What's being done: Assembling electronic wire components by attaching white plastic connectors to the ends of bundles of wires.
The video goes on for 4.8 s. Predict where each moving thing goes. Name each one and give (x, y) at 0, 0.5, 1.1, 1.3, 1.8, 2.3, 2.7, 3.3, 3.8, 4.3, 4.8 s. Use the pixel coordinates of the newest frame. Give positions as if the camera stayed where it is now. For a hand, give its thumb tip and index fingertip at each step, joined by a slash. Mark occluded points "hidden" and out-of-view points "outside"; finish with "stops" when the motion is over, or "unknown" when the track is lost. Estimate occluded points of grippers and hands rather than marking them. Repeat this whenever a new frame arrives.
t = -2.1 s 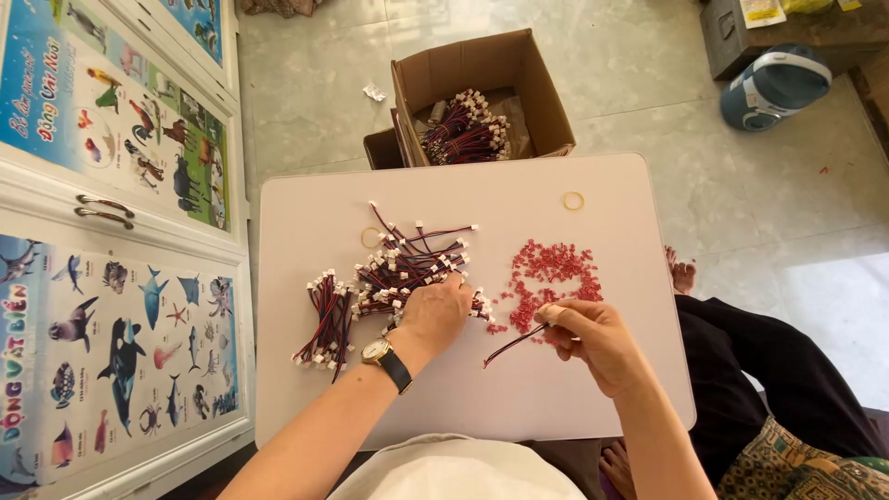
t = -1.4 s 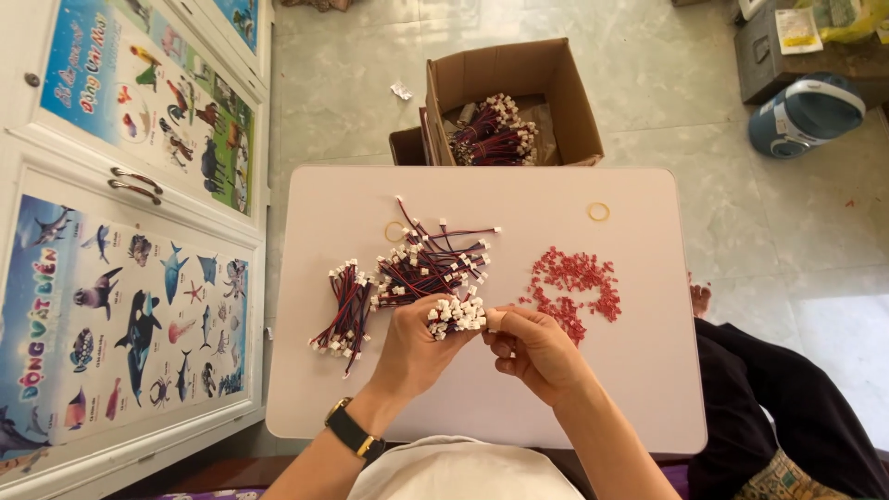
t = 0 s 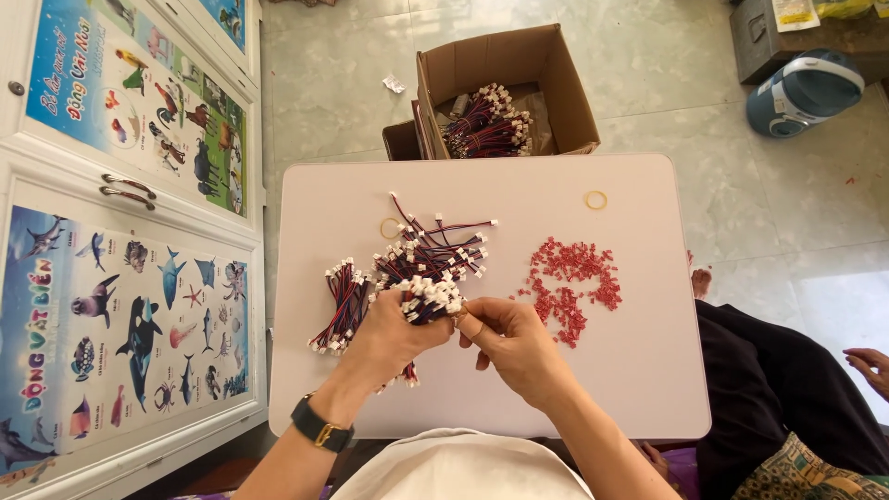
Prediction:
thick bundle of wires with white connectors: (428, 303) (412, 312) (495, 302) (513, 298) (513, 292) (446, 287) (405, 280) (449, 275) (436, 279) (434, 260) (348, 279)
left hand: (448, 323)/(444, 322) (436, 323)/(436, 336) (503, 315)/(495, 305) (502, 311)/(502, 302) (517, 310)/(502, 302) (467, 303)/(464, 306) (438, 298)/(433, 302) (468, 292)/(465, 277) (456, 296)/(453, 280) (455, 284)/(451, 279) (375, 285)/(378, 301)
right hand: (458, 316)/(448, 325) (473, 289)/(476, 286) (498, 270)/(499, 266) (532, 243)/(528, 243) (561, 274)/(558, 273) (500, 300)/(498, 292) (465, 298)/(468, 289) (481, 285)/(475, 289) (470, 282)/(465, 290) (458, 280)/(449, 283) (437, 303)/(442, 298)

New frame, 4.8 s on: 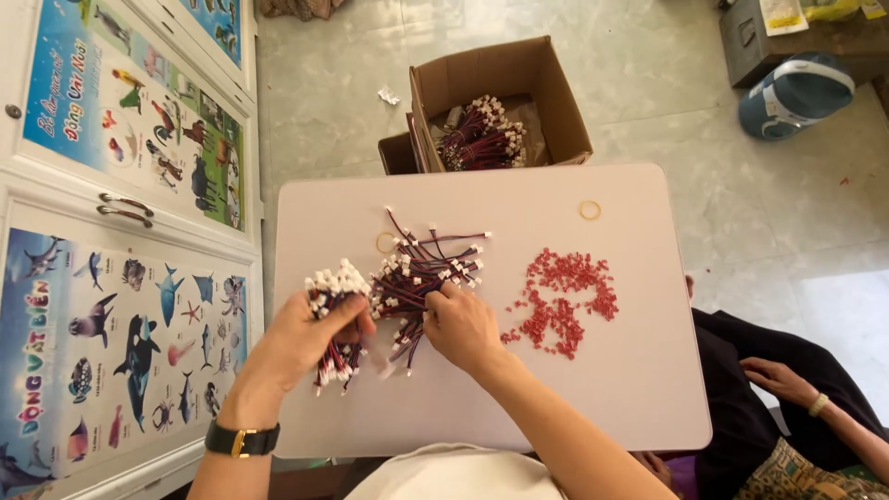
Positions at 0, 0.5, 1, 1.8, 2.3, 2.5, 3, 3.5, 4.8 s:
thick bundle of wires with white connectors: (335, 294) (492, 297) (502, 287) (433, 305) (425, 301) (426, 311) (426, 307) (400, 313) (320, 290)
small stack of wires with white connectors: (342, 319) (342, 319) (342, 319) (342, 319) (342, 319) (342, 319) (342, 319) (342, 319) (311, 295)
loose pile of wires with white connectors: (420, 278) (420, 278) (420, 278) (420, 278) (420, 278) (420, 278) (420, 278) (420, 278) (387, 280)
single red and dark wire: (421, 317) (506, 216) (610, 277) (483, 310) (456, 311) (458, 319) (459, 311) hidden hidden
left hand: (362, 300)/(366, 315) (494, 311)/(486, 303) (497, 305)/(491, 296) (456, 322)/(453, 318) (449, 314)/(449, 315) (450, 321)/(443, 314) (456, 323)/(453, 320) (412, 321)/(408, 320) (338, 319)/(287, 269)
right hand: (427, 314)/(432, 309) (551, 251)/(547, 246) (635, 287)/(633, 273) (473, 320)/(474, 310) (470, 314)/(459, 311) (464, 318)/(464, 295) (466, 310)/(454, 321) (447, 320)/(443, 329) (404, 267)/(441, 237)

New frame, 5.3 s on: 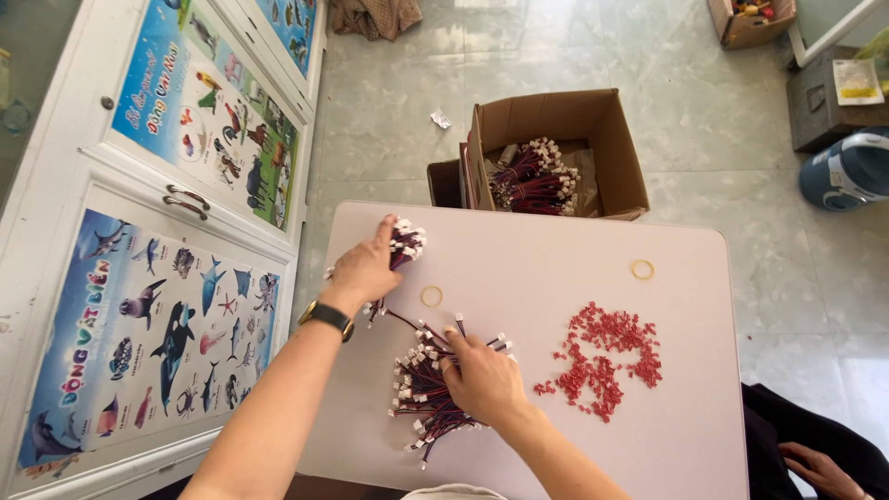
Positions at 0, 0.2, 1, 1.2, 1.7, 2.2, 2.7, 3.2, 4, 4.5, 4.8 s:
loose pile of wires with white connectors: (438, 382) (486, 408) stops
thin bunch of wires with white connectors: hidden (472, 345) (664, 438) (635, 426) (552, 364) (532, 365) (519, 372) (490, 332) (516, 337) (556, 338) (532, 341)
single red and dark wire: hidden hidden hidden hidden hidden hidden hidden hidden (497, 397) (528, 385) (548, 362)
left hand: (389, 273)/(382, 212) (404, 276)/(410, 208) (553, 352)/(545, 346) (556, 352)/(549, 347) (563, 380)/(569, 370) (543, 372)/(548, 363) (536, 382)/(547, 373) (505, 349)/(504, 341) (525, 351)/(520, 346) (557, 344)/(555, 338) (551, 348)/(550, 348)
right hand: (444, 361)/(451, 330) (492, 343)/(482, 329) (660, 382)/(643, 365) (653, 377)/(641, 362) (582, 375)/(585, 357) (558, 373)/(542, 374) (550, 378)/(536, 379) (541, 337)/(531, 335) (529, 394)/(521, 400) (571, 377)/(557, 378) (560, 358)/(547, 357)

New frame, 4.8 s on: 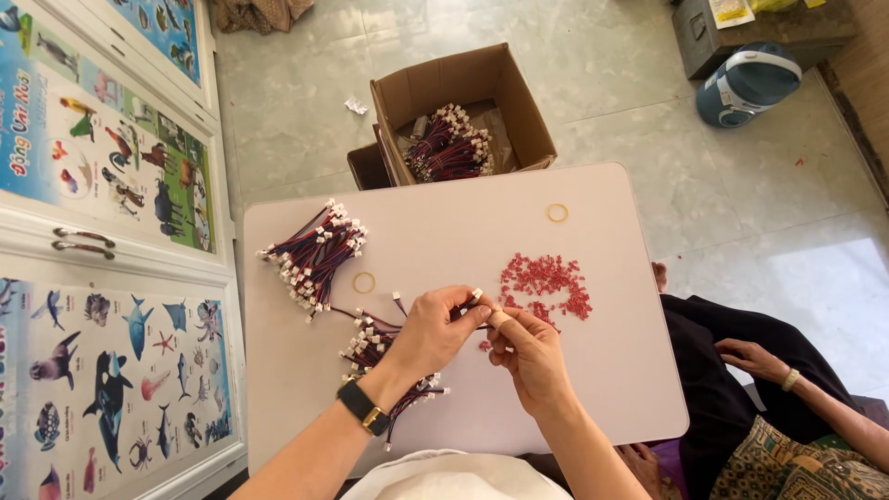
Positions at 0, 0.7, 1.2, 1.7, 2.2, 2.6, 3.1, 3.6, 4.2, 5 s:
thin bunch of wires with white connectors: (465, 304) (452, 320) (438, 297) (404, 278) (509, 300) (481, 295) (453, 307) (451, 308) (452, 312) (437, 291)
single red and dark wire: (489, 321) (477, 326) (459, 312) hidden hidden hidden hidden hidden hidden hidden
single red and dark wire: hidden hidden hidden (434, 319) (443, 358) (459, 340) (463, 334) (473, 320) (471, 318) (455, 304)
left hand: (484, 306)/(485, 307) (471, 328)/(477, 317) (458, 315)/(460, 312) (418, 276)/(413, 284) (505, 306)/(508, 294) (496, 308)/(490, 307) (480, 321)/(480, 310) (468, 316)/(473, 309) (468, 313)/(471, 306) (454, 308)/(458, 304)
right hand: (499, 314)/(488, 316) (487, 320)/(479, 329) (466, 316)/(456, 322) (453, 307)/(445, 297) (459, 364)/(458, 356) (501, 323)/(489, 329) (493, 317)/(482, 322) (486, 312)/(484, 303) (482, 312)/(469, 318) (461, 303)/(450, 310)

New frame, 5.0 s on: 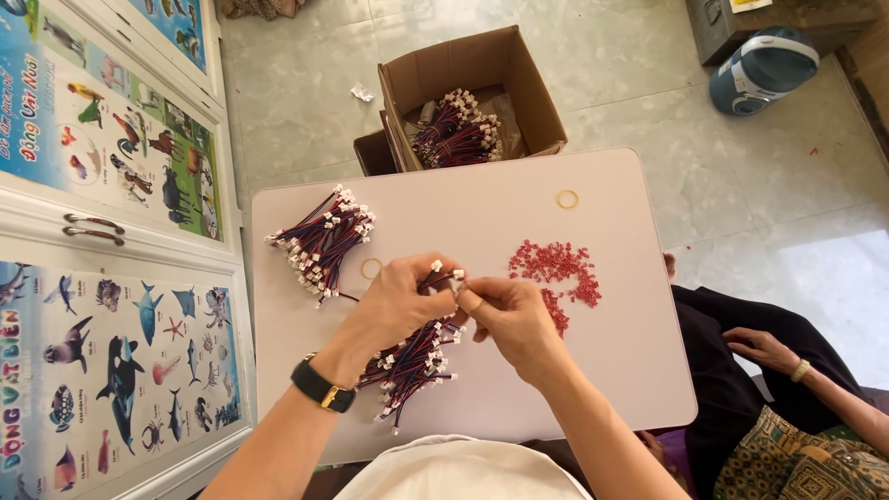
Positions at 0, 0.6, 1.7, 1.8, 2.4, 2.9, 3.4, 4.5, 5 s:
thin bunch of wires with white connectors: (438, 279) (505, 275) (486, 294) (476, 290) (452, 298) (445, 311) (441, 289) (475, 263) (453, 277)
single red and dark wire: hidden (442, 347) (471, 336) (469, 332) (478, 316) (470, 317) (463, 298) hidden hidden
left hand: (455, 295)/(458, 292) (505, 286)/(502, 280) (497, 303)/(493, 301) (492, 307)/(487, 301) (474, 308)/(470, 303) (459, 315)/(472, 302) (463, 301)/(460, 302) (485, 281)/(478, 275) (482, 291)/(475, 285)
right hand: (461, 291)/(450, 298) (444, 356)/(443, 346) (509, 306)/(498, 316) (505, 306)/(496, 315) (494, 307)/(485, 317) (482, 306)/(470, 319) (465, 300)/(455, 310) (487, 295)/(478, 301) (487, 295)/(475, 296)

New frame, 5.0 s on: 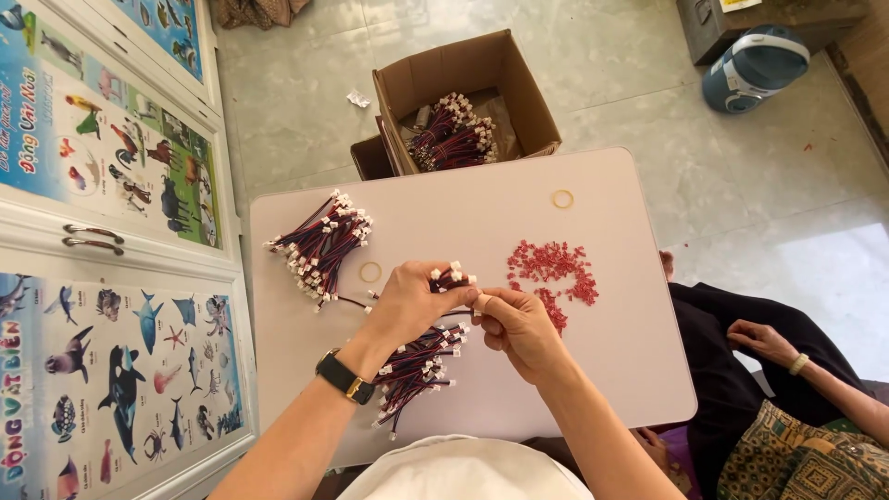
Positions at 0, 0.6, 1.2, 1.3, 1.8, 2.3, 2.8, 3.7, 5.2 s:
thin bunch of wires with white connectors: (447, 281) (440, 288) (434, 294) (430, 292) (426, 291) (432, 319) (425, 309) (509, 268) (441, 293)
single red and dark wire: (456, 312) (471, 292) (463, 290) (462, 290) hidden hidden hidden hidden hidden
single red and dark wire: hidden hidden hidden hidden hidden (457, 329) (453, 321) (481, 312) (466, 296)
left hand: (476, 294)/(470, 288) (458, 293)/(454, 288) (459, 299)/(465, 289) (455, 298)/(462, 290) (425, 301)/(433, 294) (422, 329)/(422, 319) (441, 321)/(432, 310) (496, 272)/(501, 261) (452, 301)/(462, 285)
right hand: (482, 298)/(470, 299) (485, 284)/(479, 286) (475, 288)/(466, 302) (475, 291)/(465, 303) (453, 316)/(449, 311) (467, 339)/(464, 325) (473, 322)/(469, 319) (507, 304)/(499, 310) (475, 287)/(464, 298)

